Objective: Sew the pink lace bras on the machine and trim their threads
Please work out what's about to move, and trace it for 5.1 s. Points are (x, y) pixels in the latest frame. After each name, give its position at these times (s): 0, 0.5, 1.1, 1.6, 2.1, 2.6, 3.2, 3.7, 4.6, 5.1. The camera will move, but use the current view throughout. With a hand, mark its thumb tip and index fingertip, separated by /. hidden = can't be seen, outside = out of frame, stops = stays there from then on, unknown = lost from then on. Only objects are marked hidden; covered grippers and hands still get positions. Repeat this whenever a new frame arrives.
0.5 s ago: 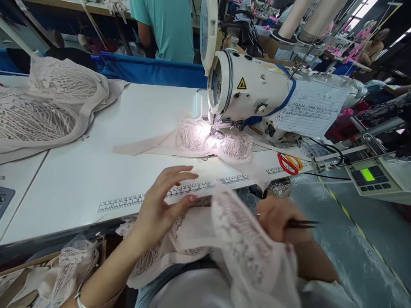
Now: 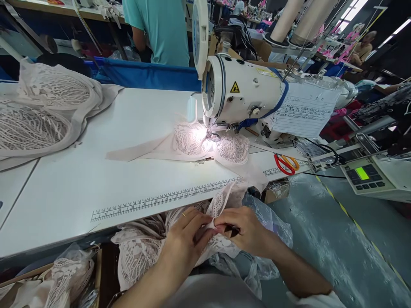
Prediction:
pink lace bra: (215, 231) (209, 236) (210, 224) (221, 234) (222, 230) (232, 228) (236, 230) (234, 228) (227, 224) (200, 225)
black thread snips: (231, 230) (252, 223) (253, 201) (266, 205) (255, 212) (264, 198) (261, 209) (247, 193) (253, 211) (236, 217)
left hand: (211, 224)/(214, 223) (191, 215)/(191, 218) (182, 212)/(182, 213) (216, 248)/(218, 216) (226, 212)/(220, 224) (229, 210)/(226, 222) (241, 211)/(239, 203) (244, 199)/(241, 203) (232, 189)/(230, 195) unknown
right hand: (217, 225)/(214, 232) (237, 229)/(242, 232) (236, 199)/(237, 196) (245, 218)/(250, 219) (238, 219)/(242, 207) (245, 199)/(252, 200) (242, 209)/(250, 198) (258, 190)/(244, 197) (244, 225)/(259, 224) unknown

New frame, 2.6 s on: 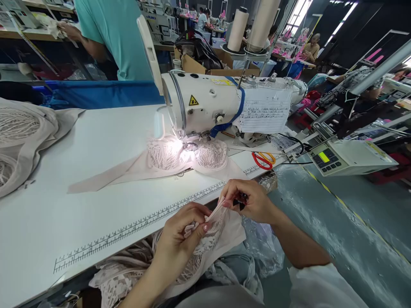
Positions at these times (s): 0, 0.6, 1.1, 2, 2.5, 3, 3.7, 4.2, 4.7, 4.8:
pink lace bra: (212, 240) (216, 240) (213, 239) (208, 236) (188, 241) (178, 244) hidden hidden hidden hidden
black thread snips: (240, 201) (236, 213) (222, 200) (237, 214) (225, 223) (217, 229) (209, 188) (203, 160) (200, 162) (200, 161)
left hand: (209, 221)/(207, 234) (220, 219)/(218, 211) (220, 207)/(221, 210) (209, 198)/(210, 205) unknown
right hand: (221, 206)/(229, 205) (218, 219)/(226, 204) (229, 196)/(222, 204) (229, 231)/(245, 226) unknown

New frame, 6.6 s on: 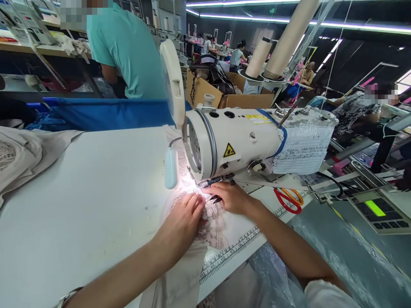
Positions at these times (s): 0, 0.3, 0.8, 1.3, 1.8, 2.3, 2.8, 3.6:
pink lace bra: (196, 205) (193, 206) (187, 206) (186, 209) (186, 207) (182, 199) (179, 195) (173, 187)
black thread snips: (216, 199) (218, 206) (215, 207) (216, 206) (215, 206) (216, 207) stops
left hand: (197, 212)/(207, 204) (199, 210)/(206, 207) (191, 199)/(200, 198) (190, 203)/(200, 201) (191, 203)/(200, 201) (190, 202)/(198, 202) (193, 205)/(195, 196) (184, 205)/(200, 200)
right hand: (218, 196)/(203, 193) (215, 196)/(209, 203) (214, 195)/(204, 199) (215, 196)/(203, 200) (216, 196)/(201, 198) (217, 197)/(204, 202) stops

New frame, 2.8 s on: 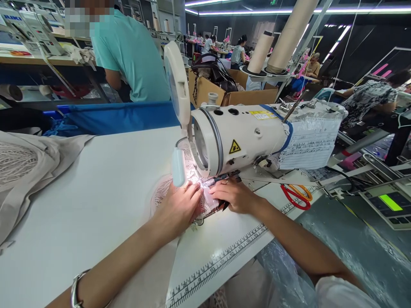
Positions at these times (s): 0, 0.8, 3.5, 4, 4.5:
pink lace bra: (186, 192) (180, 185) (163, 161) stops
pink lace bra: (22, 171) (22, 171) (202, 273) (207, 285) (199, 282)
black thread snips: (224, 204) (225, 204) (219, 250) (216, 264) (218, 252)
left hand: (201, 202)/(201, 193) (191, 203)/(207, 197) unknown
right hand: (224, 194)/(212, 200) (226, 194)/(213, 200) (202, 255)/(213, 260) (196, 293)/(222, 274) (197, 270)/(219, 268)

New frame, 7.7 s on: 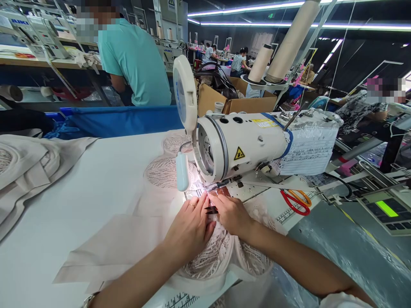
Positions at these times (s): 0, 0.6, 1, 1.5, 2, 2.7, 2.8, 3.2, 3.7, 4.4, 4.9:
pink lace bra: (225, 244) (225, 243) (226, 243) (226, 240) (220, 231) (217, 227) (216, 226) (213, 222) (213, 218) (212, 215) (213, 215)
black thread snips: (211, 210) (211, 208) (211, 207) (217, 205) (208, 200) (227, 212) (225, 211) (220, 207) (220, 205) (227, 201) (232, 213)
left hand: (212, 219)/(211, 199) (212, 219)/(211, 198) (212, 217)/(209, 197) (207, 226)/(215, 209) (201, 212)/(207, 210) (210, 221)/(213, 213) (211, 222)/(214, 213) (212, 225)/(212, 208) (210, 223)/(210, 205) (210, 219)/(209, 210) (214, 223)/(210, 208)
right hand: (215, 204)/(206, 193) (216, 204)/(207, 194) (217, 204)/(206, 193) (221, 202)/(211, 199) (215, 196)/(211, 200) (228, 212)/(216, 200) (227, 211)/(212, 198) (223, 206)/(209, 196) (224, 202)/(210, 198) (221, 207)/(223, 195) (228, 200)/(215, 204)

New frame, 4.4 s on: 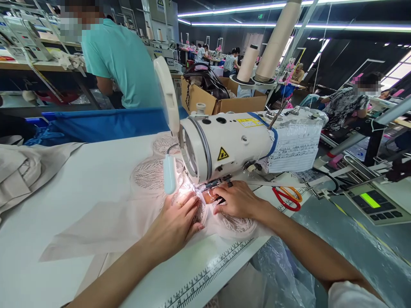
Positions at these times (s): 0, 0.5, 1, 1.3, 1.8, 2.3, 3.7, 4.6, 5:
pink lace bra: (152, 166) (152, 166) (152, 166) (152, 166) (99, 168) (14, 170) outside hidden hidden
pink lace bra: (205, 216) (206, 216) (204, 210) (203, 207) (199, 204) (204, 203) stops
black thread snips: (220, 201) (224, 213) (218, 203) (214, 199) (225, 201) (154, 247) outside outside outside
left hand: (202, 220)/(201, 211) (205, 224)/(203, 209) (200, 214)/(199, 199) (198, 210)/(197, 196) unknown
right hand: (213, 207)/(215, 196) (220, 200)/(207, 205) (220, 194)/(204, 197) (221, 191)/(207, 193) (233, 193)/(225, 187) (150, 221)/(157, 262) outside outside outside

